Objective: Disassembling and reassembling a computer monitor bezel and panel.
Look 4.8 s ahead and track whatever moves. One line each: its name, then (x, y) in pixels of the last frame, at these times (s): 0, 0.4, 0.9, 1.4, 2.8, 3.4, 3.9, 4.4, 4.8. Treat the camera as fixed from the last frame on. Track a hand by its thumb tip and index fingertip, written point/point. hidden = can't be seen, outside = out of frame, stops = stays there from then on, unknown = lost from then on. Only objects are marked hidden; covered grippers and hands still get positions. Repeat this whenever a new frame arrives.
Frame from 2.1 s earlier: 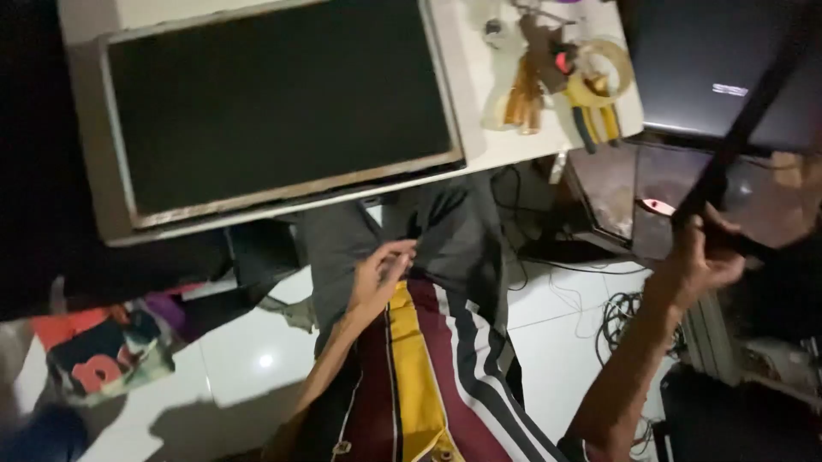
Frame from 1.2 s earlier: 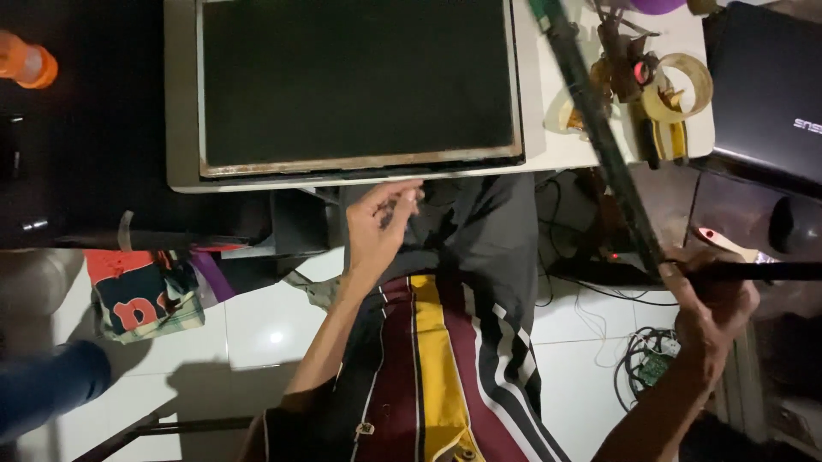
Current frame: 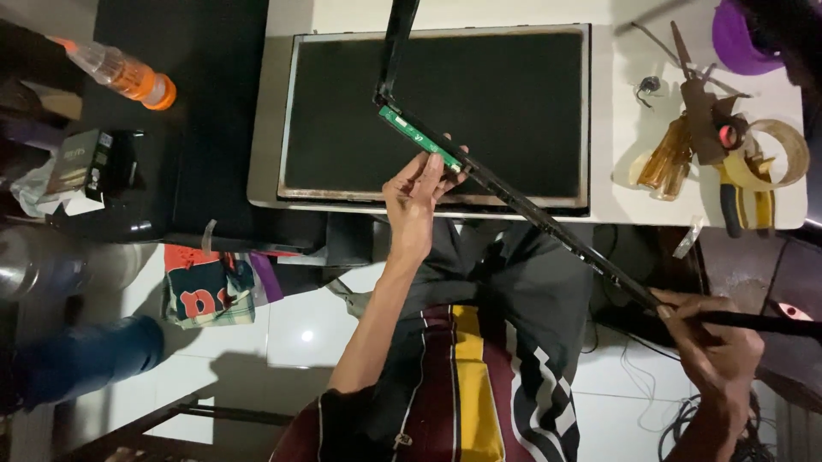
black plastic monitor bezel: (546, 221) (545, 215) (577, 206) (587, 210) (576, 210) (571, 209) (565, 211) stops
left hand: (437, 160)/(449, 140) (445, 164)/(455, 142) (472, 174)/(483, 167) (477, 183)/(489, 181) (471, 193)/(482, 187) (463, 190)/(472, 187) (465, 196)/(472, 191) (461, 195)/(463, 201) (462, 192)/(466, 201)
right hand: (665, 317)/(682, 320) (676, 306)/(696, 307) (747, 295)/(790, 278) (761, 288)/(810, 278) (751, 279)/(791, 265) (746, 271)/(778, 263) (743, 281)/(739, 275) (743, 273)/(758, 240) (737, 275)/(756, 256)

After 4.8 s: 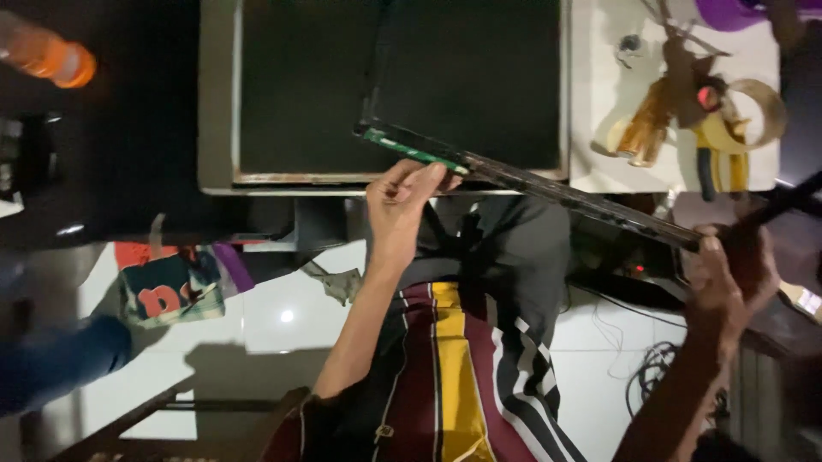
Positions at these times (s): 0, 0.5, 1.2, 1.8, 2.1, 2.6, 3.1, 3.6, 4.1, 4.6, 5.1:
black plastic monitor bezel: (546, 189) (579, 180) outside outside outside outside outside stops
left hand: (437, 172)/(441, 181) (461, 151)/(467, 154) (464, 176)/(476, 159) (404, 194)/(415, 179) (410, 199)/(418, 182) (331, 182)/(332, 155) (257, 181)/(258, 160) (273, 168)/(241, 142) (309, 189)/(251, 149) (305, 192)/(245, 147) (307, 199)/(244, 155)
right hand: (715, 242)/(733, 221) (741, 254)/(771, 219) (779, 282)/(808, 273) (734, 263)/(744, 270) (717, 260)/(732, 262) (691, 264)/(697, 259) (633, 263)/(641, 251) (553, 224)/(571, 201) (530, 211)/(553, 178) (559, 188)/(578, 165) (698, 95)/(754, 23)

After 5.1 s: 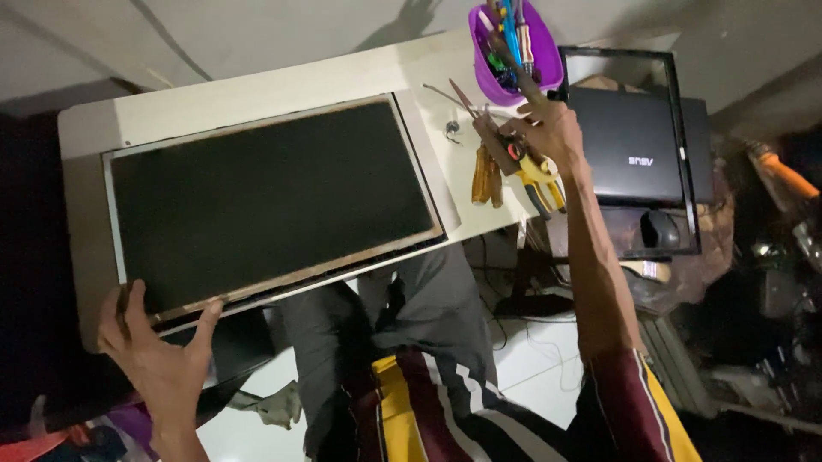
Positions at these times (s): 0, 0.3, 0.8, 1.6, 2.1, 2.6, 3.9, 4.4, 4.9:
thin flat white cable: (447, 98) (466, 110) (478, 109) (517, 108) (583, 123) (414, 213) (370, 249) (425, 266) (417, 270)
left hand: (222, 306)/(144, 286) (219, 305)/(140, 289) (219, 305)/(140, 285) (208, 309)/(132, 288) (220, 300)/(139, 286) (383, 228)/(379, 208) (339, 222)/(346, 231) (397, 280)/(400, 276) (393, 278)/(394, 274)
right hand: (512, 124)/(521, 72) (512, 125)/(506, 117) (528, 124)/(531, 109) (570, 109)/(571, 109) (650, 140)/(656, 132) (508, 206)/(510, 207) (436, 270)/(458, 216) (399, 303)/(400, 282) (403, 306)/(404, 305)

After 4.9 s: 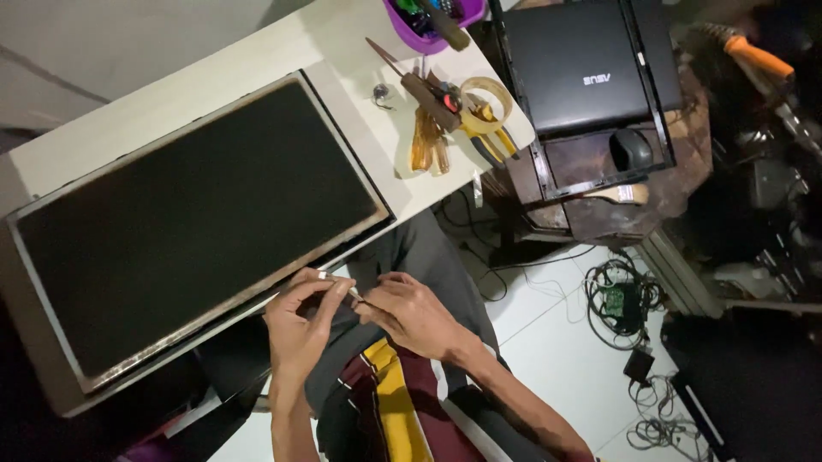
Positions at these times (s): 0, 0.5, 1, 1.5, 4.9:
LCD panel with metal frame: (197, 227) (197, 227) (197, 227) (219, 207) hidden
thin flat white cable: (349, 290) (352, 216) (355, 138) stops
left hand: (346, 291)/(348, 286) (321, 295)/(326, 305) (194, 317)/(224, 326) (93, 275)/(92, 289) (111, 293)/(55, 315)
right hand: (366, 315)/(368, 314) (413, 224)/(414, 238) (388, 158)/(389, 119) (361, 155)/(365, 126) (389, 207)/(383, 208)

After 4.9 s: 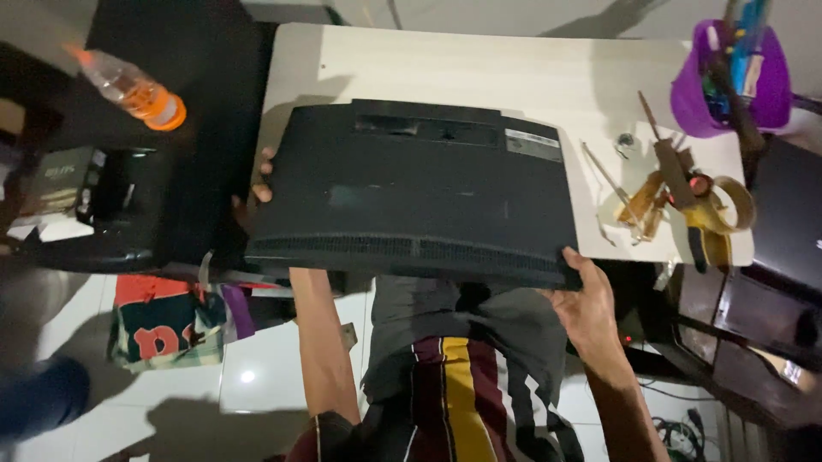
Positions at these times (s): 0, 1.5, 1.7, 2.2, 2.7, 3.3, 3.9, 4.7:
black monitor back cover: (414, 193) (439, 190) (440, 192) (437, 198) (437, 183) (437, 205) (435, 218) (440, 219)
left hand: (301, 163)/(274, 155) (301, 204)/(298, 223) (305, 212)/(292, 223) (307, 218)/(294, 227) (307, 219)/(296, 227) (345, 264)/(300, 220) (355, 267)/(304, 220) (354, 275)/(306, 223)
right hand: (568, 247)/(554, 243) (567, 253)/(571, 276) (570, 256)/(574, 276) (565, 259)/(571, 286) (561, 252)/(567, 255) (531, 272)/(574, 239) (528, 271)/(577, 233) (528, 280)/(577, 239)

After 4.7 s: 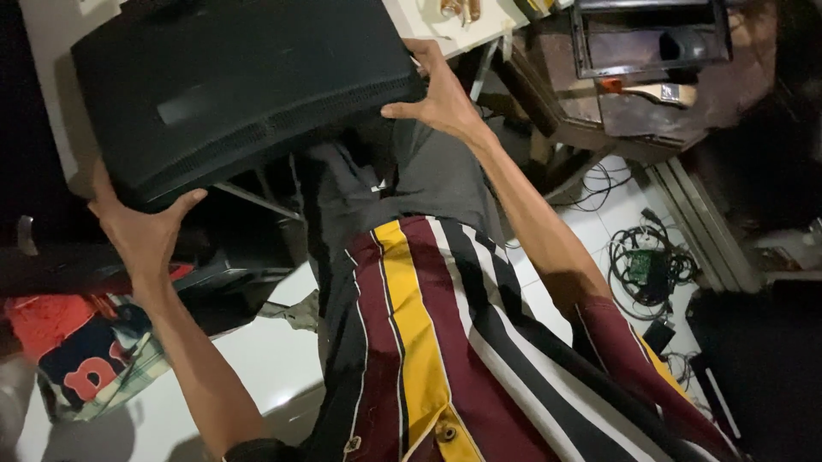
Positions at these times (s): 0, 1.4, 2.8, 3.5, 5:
black monitor back cover: (250, 83) (249, 78) (248, 76) (233, 67) hidden
left hand: (208, 191)/(109, 153) (214, 196)/(113, 168) (217, 201)/(115, 172) (194, 190)/(80, 156) unknown

